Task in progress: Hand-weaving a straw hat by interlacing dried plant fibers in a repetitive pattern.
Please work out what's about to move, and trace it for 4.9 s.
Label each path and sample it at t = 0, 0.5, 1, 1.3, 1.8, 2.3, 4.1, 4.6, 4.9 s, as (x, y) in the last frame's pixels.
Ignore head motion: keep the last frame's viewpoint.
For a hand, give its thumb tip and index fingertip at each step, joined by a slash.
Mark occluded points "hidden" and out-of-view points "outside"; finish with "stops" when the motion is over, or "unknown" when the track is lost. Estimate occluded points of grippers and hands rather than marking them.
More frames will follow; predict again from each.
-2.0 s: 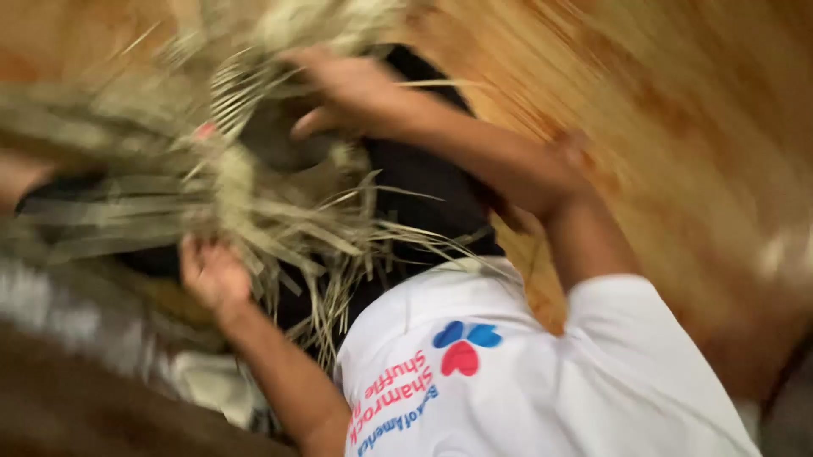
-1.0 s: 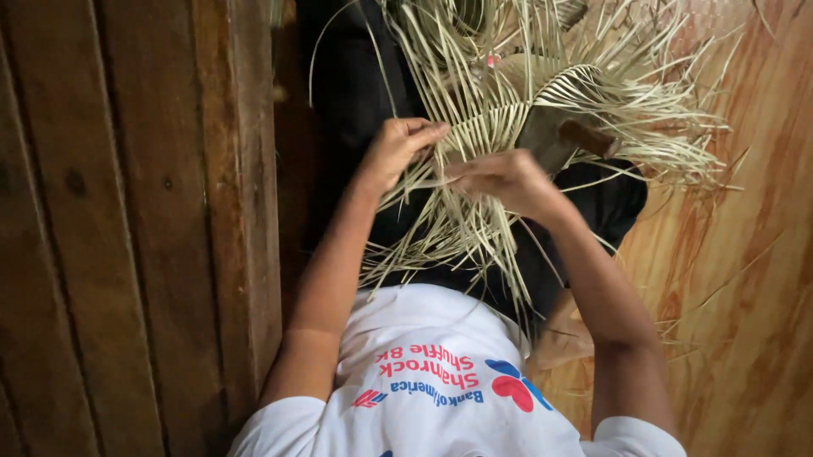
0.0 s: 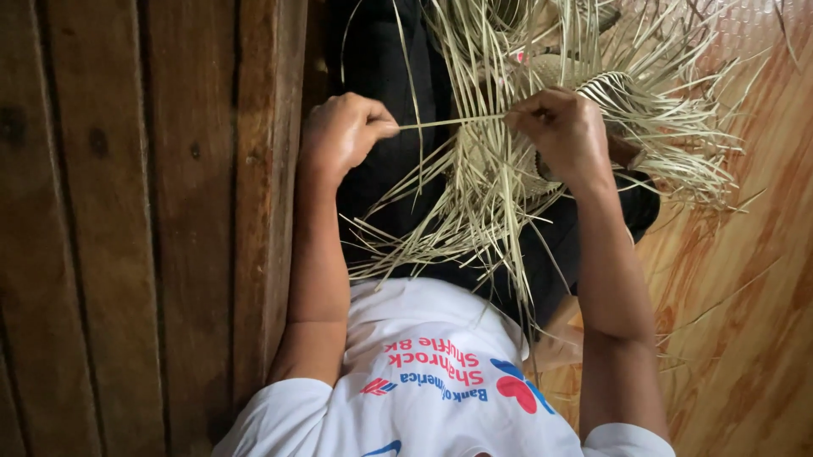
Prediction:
partly woven straw hat: (546, 127) (544, 128) (548, 127) (550, 126) (554, 119) (587, 130) stops
single long straw strip: (408, 63) (408, 63) (402, 66) (379, 89) (472, 125) (616, 180) (466, 54) (479, 24) (513, 42)
left hand: (396, 134)/(393, 134) (464, 130)/(464, 130) (406, 83)/(389, 66) (373, 65)/(376, 72) (311, 59)/(317, 45) (606, 213)/(612, 204) (499, 70)/(496, 63) (500, 70)/(501, 63) (493, 62)/(494, 49)
right hand: (516, 124)/(511, 116) (488, 124)/(493, 114) (494, 128)/(497, 119) (492, 126)/(498, 118) (510, 115)/(510, 107) (619, 168)/(607, 173) unknown

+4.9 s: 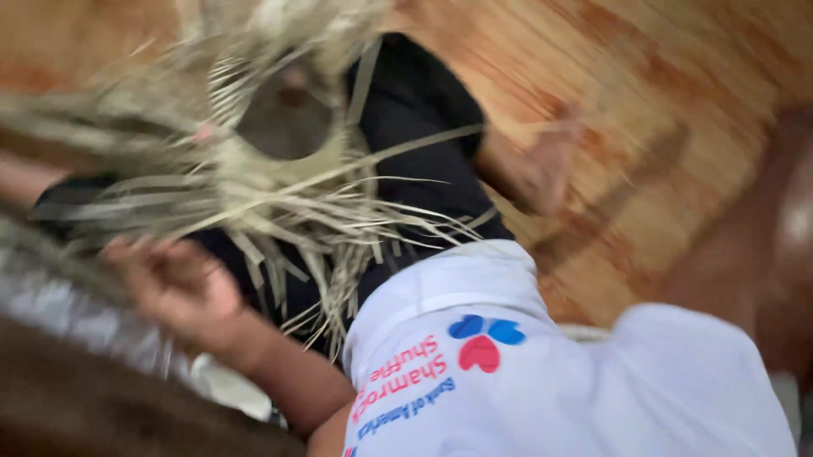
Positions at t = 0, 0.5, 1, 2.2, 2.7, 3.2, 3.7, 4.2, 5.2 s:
partly woven straw hat: (273, 140) (273, 140) (273, 140) (273, 140) (273, 140) (273, 140) (273, 140) (269, 166) (255, 155)
single long straw strip: (100, 250) (150, 204) (422, 279) (422, 225) (294, 371) (294, 260) (282, 283) (169, 271) (175, 288)
left hand: (118, 265)/(112, 251) (113, 303)/(96, 287) (398, 290)/(382, 289) (394, 275)/(424, 255) (154, 445)/outside (302, 295)/(308, 284) (241, 337)/(255, 324) (132, 342)/(144, 355) (142, 280)/(174, 268)

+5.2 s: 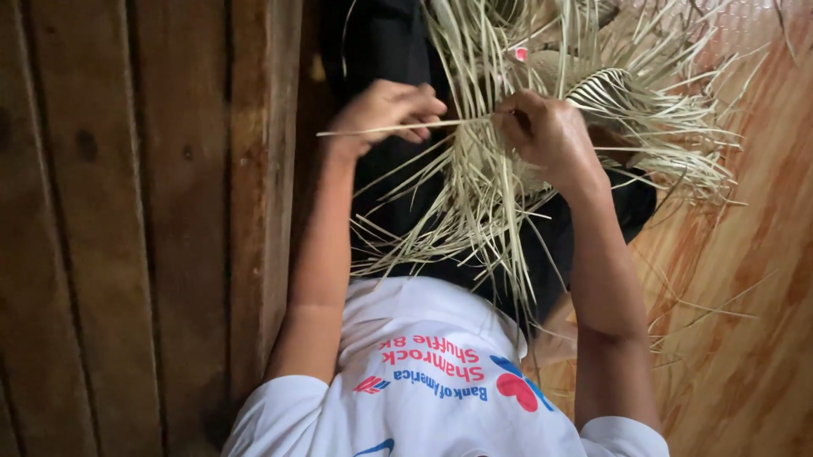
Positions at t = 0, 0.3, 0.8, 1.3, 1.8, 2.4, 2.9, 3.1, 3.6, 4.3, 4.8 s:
partly woven straw hat: (540, 124) (534, 129) (529, 125) (519, 125) (520, 123) (526, 120) (532, 123) (535, 124) (539, 133) (536, 141) (533, 136)
left hand: (429, 94)/(436, 112) (400, 84)/(401, 85) (449, 123)/(450, 115) (449, 123)/(449, 117) (451, 122)/(448, 120) (447, 116)/(455, 112) (455, 123)/(464, 118) (462, 130)/(459, 121) (449, 138)/(450, 140) (450, 143)/(449, 148) (443, 143)/(445, 150)
right hand: (501, 119)/(501, 115) (486, 110)/(507, 107) (495, 109)/(512, 106) (484, 115)/(500, 110) (492, 114)/(499, 107) (490, 112)/(500, 106) (489, 113)/(499, 106) (487, 118)/(500, 112) (589, 88)/(597, 85) (524, 186)/(555, 136) (462, 156)/(457, 145)

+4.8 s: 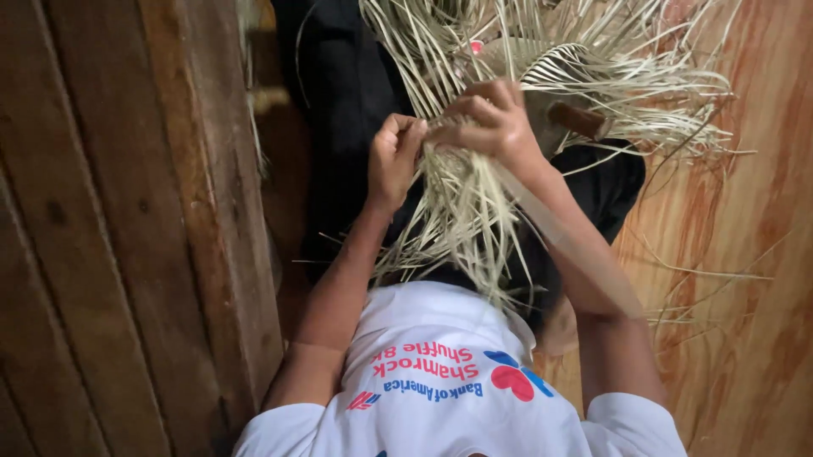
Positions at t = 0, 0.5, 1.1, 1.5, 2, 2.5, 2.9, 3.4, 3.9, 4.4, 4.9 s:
partly woven straw hat: (508, 112) (523, 106) (523, 114) (532, 106) (535, 109) (539, 109) (537, 111) (536, 111) (534, 108) (534, 113) (544, 112)
left hand: (420, 128)/(424, 135) (432, 118)/(437, 123) (439, 129)/(436, 116) (439, 115)/(446, 110) (444, 120)/(449, 104) (447, 126)/(458, 122) (454, 117)/(455, 116) (453, 126)/(459, 100) (455, 110)/(461, 108) (466, 122)/(469, 106) (473, 110)/(472, 114)
right hand: (440, 140)/(434, 129) (451, 134)/(437, 120) (480, 102)/(475, 109) (460, 136)/(448, 127) (464, 95)/(483, 96) (474, 99)/(479, 109) (472, 125)/(479, 129) (474, 66)/(467, 79) (474, 121)/(464, 119) (486, 93)/(488, 86) (489, 141)/(491, 136)

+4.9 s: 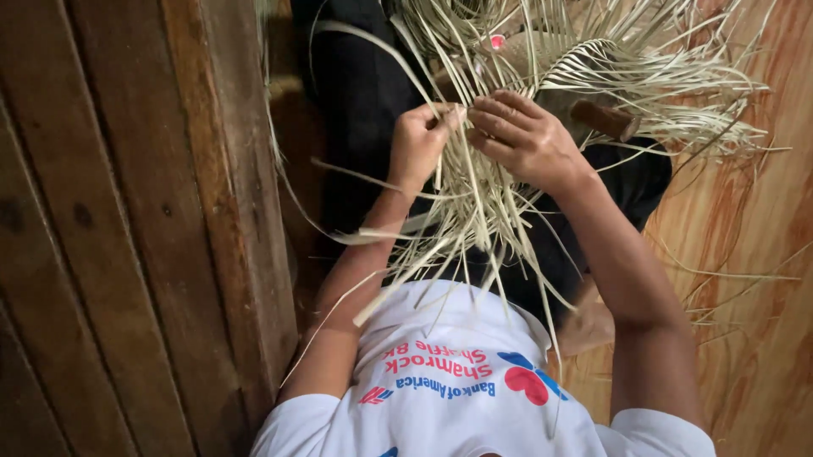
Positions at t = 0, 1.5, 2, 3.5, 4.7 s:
partly woven straw hat: (526, 108) (532, 109) (526, 113) (528, 131) (526, 115)
left hand: (458, 113)/(459, 116) (474, 109)/(466, 116) (470, 126)/(465, 88) (448, 136)/(448, 119) (453, 122)/(451, 106)
right hand: (469, 141)/(473, 136) (491, 131)/(487, 133) (491, 85)/(487, 80) (486, 105)/(491, 109) (486, 76)/(488, 64)

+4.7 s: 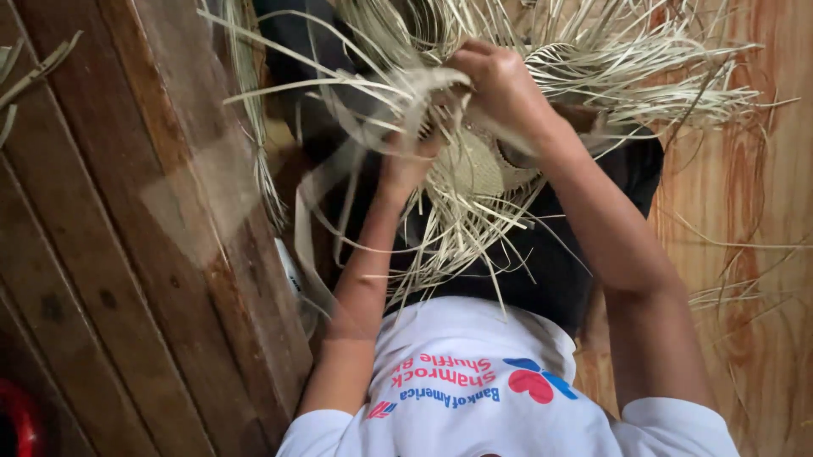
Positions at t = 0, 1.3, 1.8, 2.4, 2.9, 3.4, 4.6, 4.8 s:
partly woven straw hat: (493, 124) (492, 130) (494, 114) (484, 113) (489, 108) (489, 107) (498, 110) (495, 113)
left hand: (429, 139)/(426, 123) (456, 125)/(448, 129) (458, 110)/(451, 114) (420, 106)/(444, 108) (444, 112)/(443, 103) (448, 114)/(443, 115) (457, 108)/(455, 103) (462, 119)/(453, 112)
right hand: (443, 94)/(441, 84) (471, 139)/(457, 128) (478, 140)/(465, 127) (448, 81)/(452, 78) (475, 123)/(458, 129) (489, 119)/(478, 61) (477, 120)/(477, 122) (476, 109)/(463, 110)

